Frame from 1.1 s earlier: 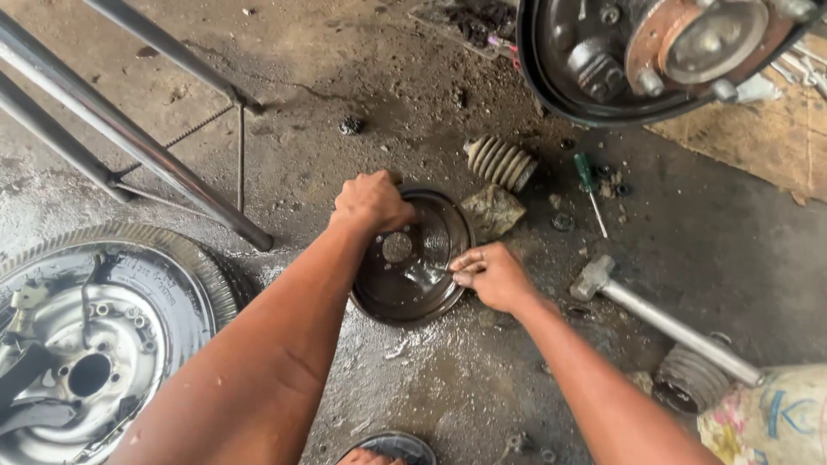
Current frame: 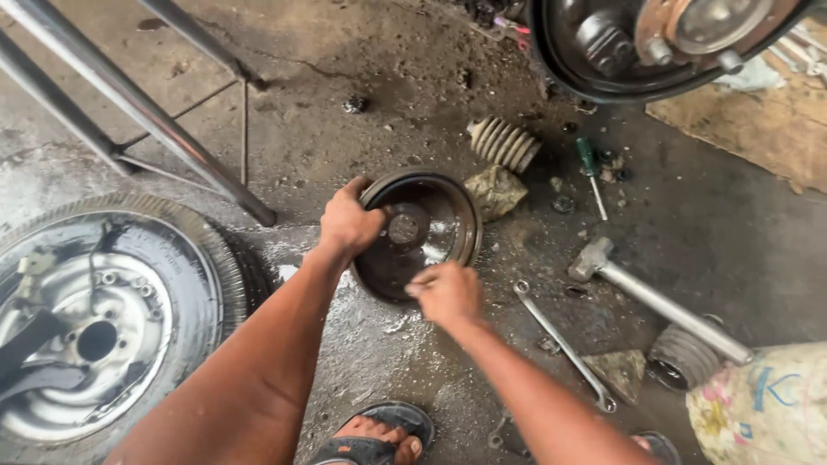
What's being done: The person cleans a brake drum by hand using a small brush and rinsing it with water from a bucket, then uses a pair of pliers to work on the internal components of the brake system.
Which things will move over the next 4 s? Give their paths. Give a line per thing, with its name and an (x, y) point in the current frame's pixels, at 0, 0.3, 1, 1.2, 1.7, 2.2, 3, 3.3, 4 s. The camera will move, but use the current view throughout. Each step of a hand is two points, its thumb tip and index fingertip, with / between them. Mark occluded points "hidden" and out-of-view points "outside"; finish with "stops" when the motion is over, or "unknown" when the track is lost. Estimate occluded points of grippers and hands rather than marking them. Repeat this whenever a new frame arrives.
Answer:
small cleaning brush: (421, 284) (431, 294) (417, 301) (412, 303) (413, 294) (405, 305) (404, 301) (403, 299) hidden
left hand: (391, 211)/(372, 183) (377, 218)/(363, 187) (383, 223)/(362, 191) (385, 223)/(364, 192) (386, 224)/(361, 190) (385, 234)/(360, 198) (383, 231)/(356, 199) stops
right hand: (412, 288)/(417, 284) (421, 296)/(425, 293) (436, 292)/(434, 290) (410, 296)/(406, 299) (418, 293)/(414, 293) (405, 299)/(406, 298) (440, 281)/(443, 283) (403, 296)/(404, 297) (432, 276)/(431, 279)

